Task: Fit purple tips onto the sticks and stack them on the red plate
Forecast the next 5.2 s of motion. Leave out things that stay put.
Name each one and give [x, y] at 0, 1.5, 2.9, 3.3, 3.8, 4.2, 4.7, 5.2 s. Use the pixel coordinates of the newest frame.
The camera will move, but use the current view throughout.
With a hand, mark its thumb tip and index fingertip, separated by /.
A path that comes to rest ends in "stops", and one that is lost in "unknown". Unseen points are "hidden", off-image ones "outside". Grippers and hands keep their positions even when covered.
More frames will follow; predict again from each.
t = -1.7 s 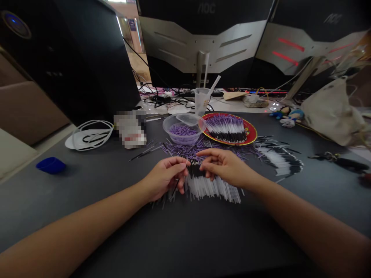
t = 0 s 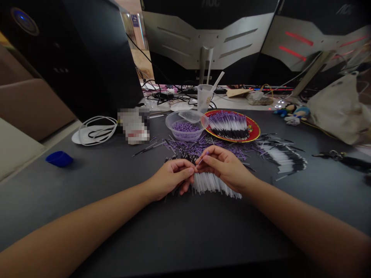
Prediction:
clear stick with black end: [187, 175] [180, 164] [190, 168] [191, 168] [195, 168] [226, 143] [200, 171] [225, 129]
left hand: [197, 169]/[195, 173] [187, 162]/[189, 160] [192, 174]/[197, 164] [192, 173]/[197, 165] [194, 174]/[197, 158] [187, 160]/[187, 157] [186, 158]/[189, 150] [181, 157]/[184, 150]
right hand: [203, 157]/[204, 157] [213, 160]/[210, 158] [210, 150]/[208, 147] [215, 145]/[212, 142] [203, 161]/[198, 155] [217, 143]/[216, 144] [201, 175]/[200, 178] [223, 129]/[221, 134]

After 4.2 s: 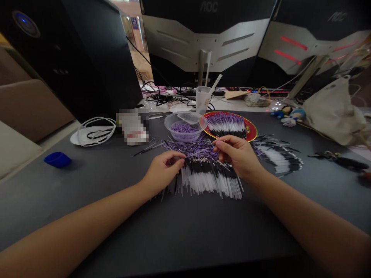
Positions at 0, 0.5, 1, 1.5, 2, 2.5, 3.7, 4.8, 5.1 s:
clear stick with black end: [224, 144] [199, 171] [224, 131] [234, 122] hidden hidden hidden hidden hidden
clear stick with black end: hidden hidden hidden hidden hidden [176, 174] [175, 161] [187, 167] [190, 167]
purple tip: hidden hidden hidden hidden hidden hidden [213, 147] [201, 160] [204, 159]
left hand: [185, 161]/[186, 158] [185, 158]/[188, 151] [180, 158]/[183, 151] [176, 155]/[180, 154] [176, 152]/[175, 155] [178, 172]/[170, 178] [180, 161]/[184, 156] [187, 170]/[192, 164] [189, 174]/[193, 168]
right hand: [215, 144]/[214, 145] [199, 175]/[198, 178] [221, 131]/[219, 135] [232, 118]/[233, 120] [221, 144]/[222, 149] [216, 155]/[211, 154] [213, 149]/[212, 152] [202, 161]/[200, 161] [203, 161]/[201, 160]

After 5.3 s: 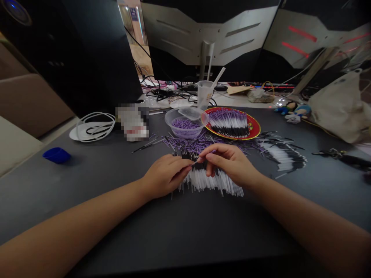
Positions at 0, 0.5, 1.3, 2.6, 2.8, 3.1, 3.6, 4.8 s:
clear stick with black end: [190, 164] [190, 165] [186, 169] [187, 167] [191, 171] [188, 176] [184, 161] [182, 161]
purple tip: [202, 157] [202, 159] [198, 163] [203, 175] [204, 177] [193, 186] hidden hidden
purple tip: hidden hidden hidden hidden [209, 152] [209, 147] [208, 147] [211, 143]
left hand: [190, 169]/[194, 165] [188, 170]/[194, 165] [190, 172]/[194, 167] [189, 173]/[194, 170] [190, 176]/[196, 172] [190, 179]/[199, 171] [187, 167]/[192, 154] [185, 163]/[190, 155]
right hand: [206, 156]/[202, 156] [205, 155]/[201, 158] [201, 162]/[196, 164] [210, 154]/[209, 154] [210, 153]/[209, 155] [210, 149]/[208, 148] [208, 146]/[209, 145] [216, 139]/[216, 139]

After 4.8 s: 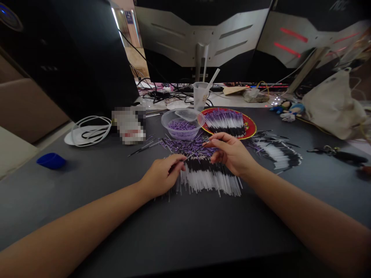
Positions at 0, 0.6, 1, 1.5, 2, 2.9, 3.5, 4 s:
clear stick with black end: [179, 163] [179, 160] [184, 154] [192, 165] [214, 124] hidden hidden hidden
left hand: [182, 165]/[186, 157] [181, 161]/[185, 156] [170, 146]/[172, 143] [184, 165]/[189, 153] [174, 157]/[165, 159] [177, 168]/[159, 175] [179, 168]/[168, 178] [179, 162]/[170, 172]
right hand: [211, 140]/[212, 140] [210, 141]/[210, 144] [201, 164]/[196, 159] [194, 169]/[193, 171] [214, 122]/[214, 124] [213, 151]/[212, 152] [213, 152]/[211, 152] [209, 154]/[209, 155]

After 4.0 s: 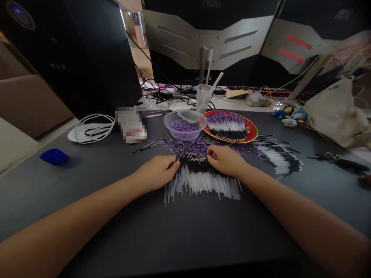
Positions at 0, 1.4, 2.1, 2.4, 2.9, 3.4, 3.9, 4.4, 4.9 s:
clear stick with black end: [176, 164] [188, 163] [188, 167] [187, 174] [187, 172] [185, 167] [181, 169] stops
purple tip: [208, 154] [203, 157] [203, 158] [198, 166] [196, 167] [198, 166] [192, 172] [187, 179] [181, 185]
left hand: [181, 163]/[171, 172] [186, 169]/[190, 165] [188, 172]/[192, 167] [189, 176]/[190, 176] [187, 175]/[188, 178] [186, 171]/[189, 167] stops
right hand: [210, 156]/[210, 157] [207, 153]/[205, 152] [204, 156]/[201, 158] [199, 166]/[196, 167] [198, 168]/[194, 170] [219, 151]/[215, 150] [225, 150]/[222, 150] [224, 147]/[220, 149] [223, 146]/[220, 145]

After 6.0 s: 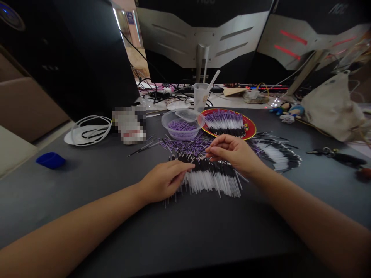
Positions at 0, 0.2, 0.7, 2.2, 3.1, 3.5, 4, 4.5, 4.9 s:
clear stick with black end: [187, 168] [190, 166] [190, 165] [198, 157] [230, 123] hidden hidden hidden hidden
left hand: [184, 174]/[195, 167] [185, 176]/[196, 169] [186, 175]/[197, 162] [183, 168]/[189, 154] [180, 165]/[170, 170] [179, 165]/[170, 171] [178, 173]/[167, 177] [176, 171]/[170, 177] [178, 168]/[173, 174]
right hand: [210, 148]/[213, 146] [212, 145]/[214, 144] [209, 151]/[211, 149] [205, 158]/[207, 162] [228, 116]/[227, 120] [217, 143]/[219, 149] [213, 154]/[209, 152] [212, 155]/[210, 154] [213, 153]/[212, 153]

